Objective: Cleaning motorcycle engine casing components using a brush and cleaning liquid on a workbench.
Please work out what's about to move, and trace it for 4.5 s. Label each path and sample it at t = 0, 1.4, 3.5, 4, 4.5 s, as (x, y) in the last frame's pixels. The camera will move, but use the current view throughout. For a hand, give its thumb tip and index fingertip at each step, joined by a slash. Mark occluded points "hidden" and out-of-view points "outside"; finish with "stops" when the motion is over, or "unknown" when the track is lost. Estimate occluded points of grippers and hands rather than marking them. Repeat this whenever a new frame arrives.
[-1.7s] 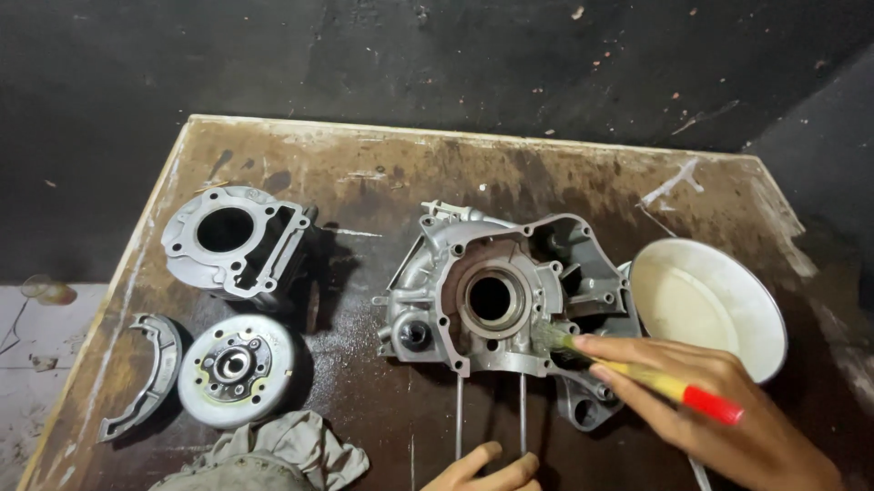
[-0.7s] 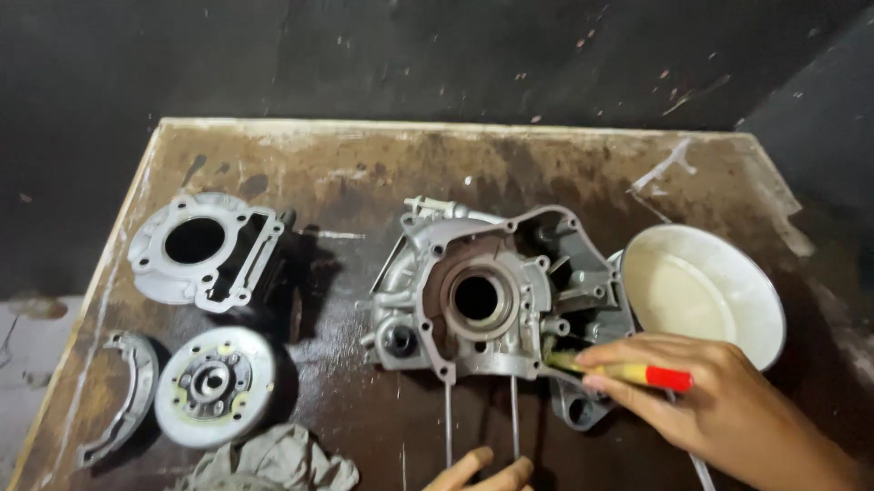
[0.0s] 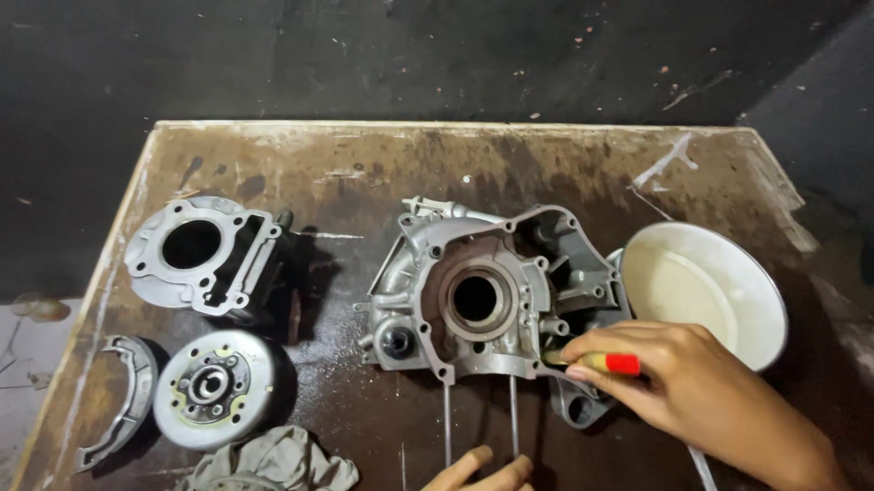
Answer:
wooden paintbrush with red tip: (594, 360) (600, 365) (655, 368) (665, 376) (655, 352)
right hand: (581, 387)/(570, 363) (606, 396)/(570, 361) (627, 389)/(615, 362) (623, 393)/(611, 368) (631, 370)/(616, 359)

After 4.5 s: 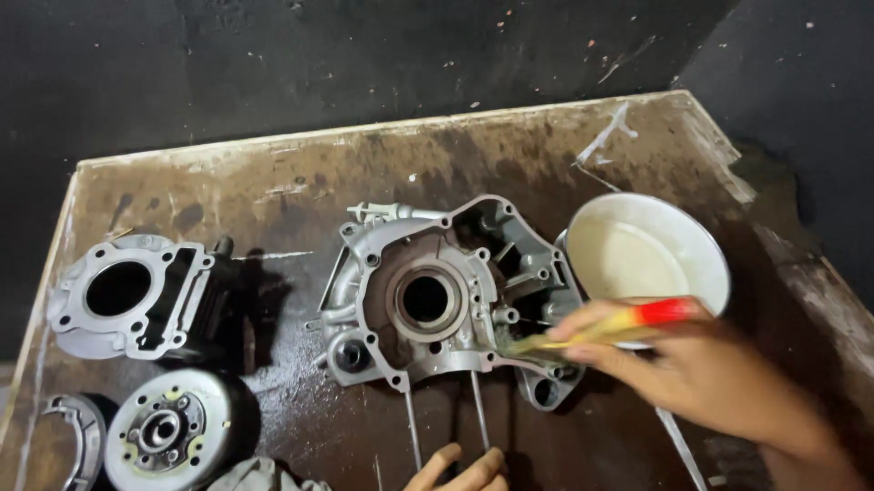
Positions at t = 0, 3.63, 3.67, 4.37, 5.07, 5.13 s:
wooden paintbrush with red tip: (601, 329) hidden hidden (677, 398) (665, 402) (666, 417)

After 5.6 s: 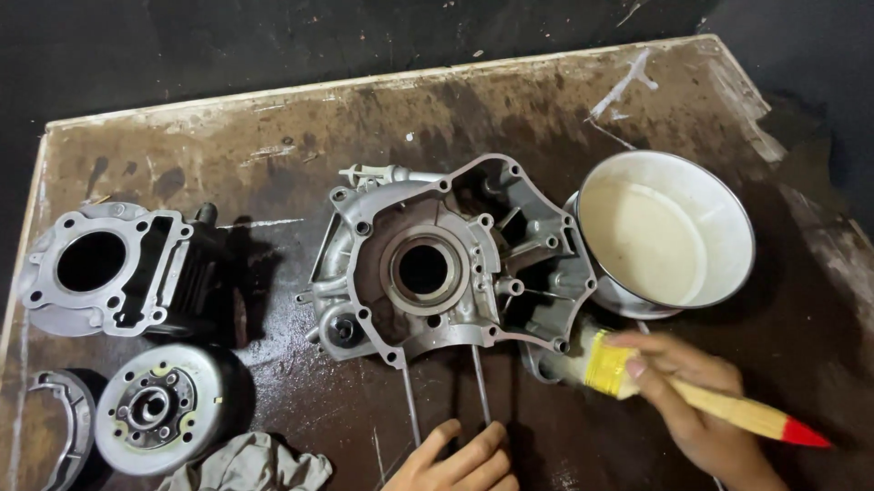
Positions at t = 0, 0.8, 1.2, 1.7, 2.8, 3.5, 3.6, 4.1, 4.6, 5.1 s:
wooden paintbrush with red tip: (684, 391) (691, 386) (701, 386) (702, 394) (716, 377) (698, 384) (720, 392) (724, 378) (728, 365) (728, 380)
right hand: (646, 357)/(632, 333) (644, 369)/(622, 355) (661, 352)/(636, 333) (663, 367)/(644, 350) (654, 356)/(632, 332) (650, 356)/(624, 336) (662, 355)/(633, 333) (692, 352)/(671, 320) (679, 338)/(658, 308) (680, 351)/(661, 321)

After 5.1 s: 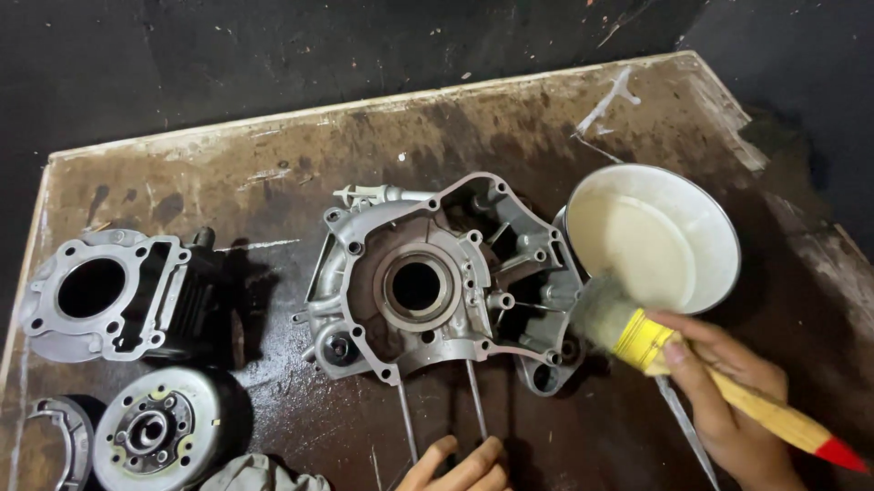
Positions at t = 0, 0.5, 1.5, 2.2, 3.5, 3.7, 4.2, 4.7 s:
wooden paintbrush with red tip: (716, 379) (709, 369) (701, 393) (687, 407) (691, 406) (675, 429) (687, 428) (693, 415)
right hand: (668, 352)/(649, 323) (636, 363)/(617, 337) (642, 361)/(619, 338) (627, 371)/(609, 344) (627, 385)/(612, 376) (618, 397)/(598, 388) (628, 395)/(610, 383) (639, 393)/(626, 384)

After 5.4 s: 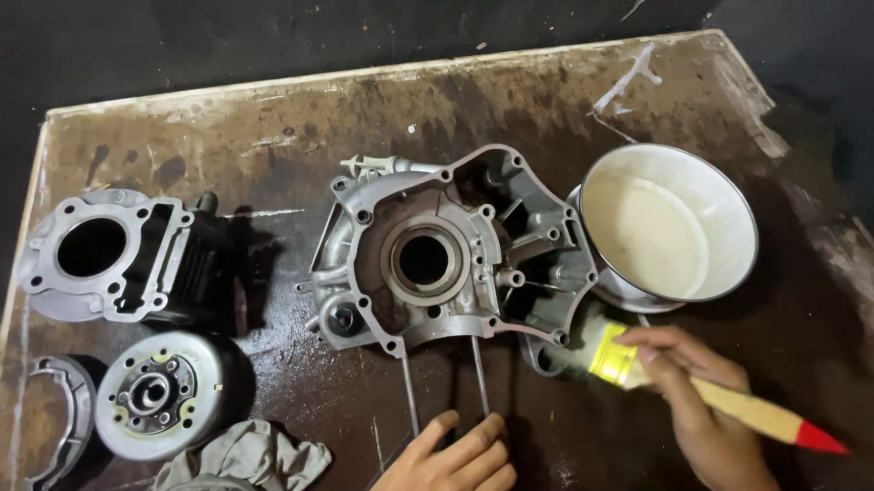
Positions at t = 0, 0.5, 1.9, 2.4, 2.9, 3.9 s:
wooden paintbrush with red tip: (701, 389) (721, 371) (726, 374) (748, 299) (589, 304) (581, 278)
left hand: (498, 475)/(497, 469) (499, 475)/(499, 469) (495, 461)/(496, 461) (502, 464)/(496, 464) (492, 464)/(497, 462) (486, 457)/(497, 447)
right hand: (647, 358)/(625, 350) (667, 340)/(642, 325) (688, 341)/(662, 331) (667, 306)/(664, 259) (570, 325)/(546, 282) (583, 312)/(569, 271)

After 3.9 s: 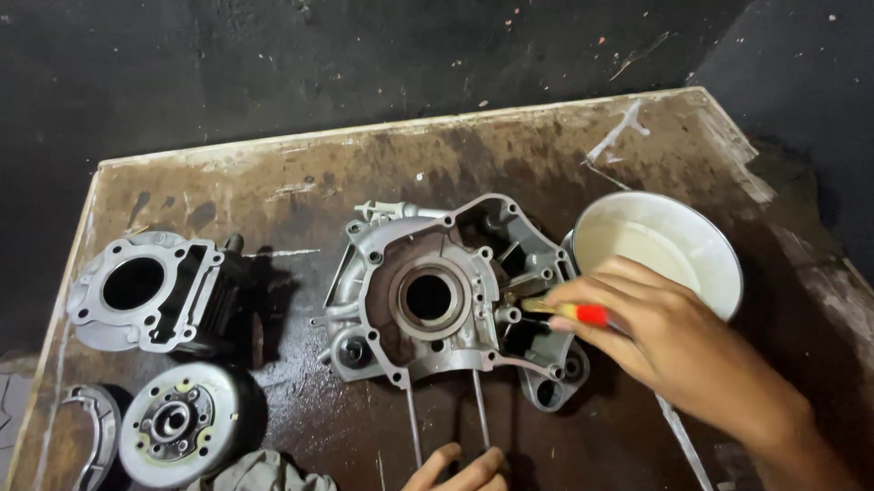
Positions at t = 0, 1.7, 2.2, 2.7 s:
wooden paintbrush with red tip: (563, 308) (557, 313) (564, 326) (577, 328)

